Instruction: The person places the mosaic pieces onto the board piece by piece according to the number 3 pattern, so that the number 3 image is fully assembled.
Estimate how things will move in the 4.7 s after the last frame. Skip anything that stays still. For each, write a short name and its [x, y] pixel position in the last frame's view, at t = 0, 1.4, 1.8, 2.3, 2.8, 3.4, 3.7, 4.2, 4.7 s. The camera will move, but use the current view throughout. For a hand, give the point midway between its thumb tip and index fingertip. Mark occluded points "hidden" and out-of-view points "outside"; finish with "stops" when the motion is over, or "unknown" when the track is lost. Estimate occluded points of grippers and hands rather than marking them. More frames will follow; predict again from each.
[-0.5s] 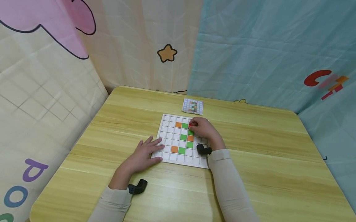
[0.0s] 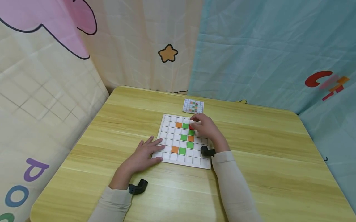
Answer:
right hand: [189, 123] [205, 145] [210, 149] [212, 157] [213, 163] stops

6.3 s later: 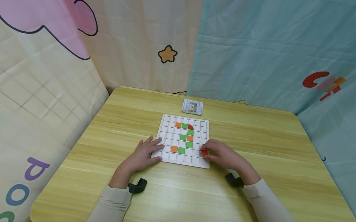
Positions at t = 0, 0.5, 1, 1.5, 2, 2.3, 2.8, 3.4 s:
red quarter-circle mosaic piece: [204, 153] [198, 152] [194, 151] [190, 152] [189, 153] [189, 152] [189, 152] hidden
right hand: [201, 155] [196, 155] [191, 154] [188, 155] [187, 156] [188, 154] [187, 152] unknown

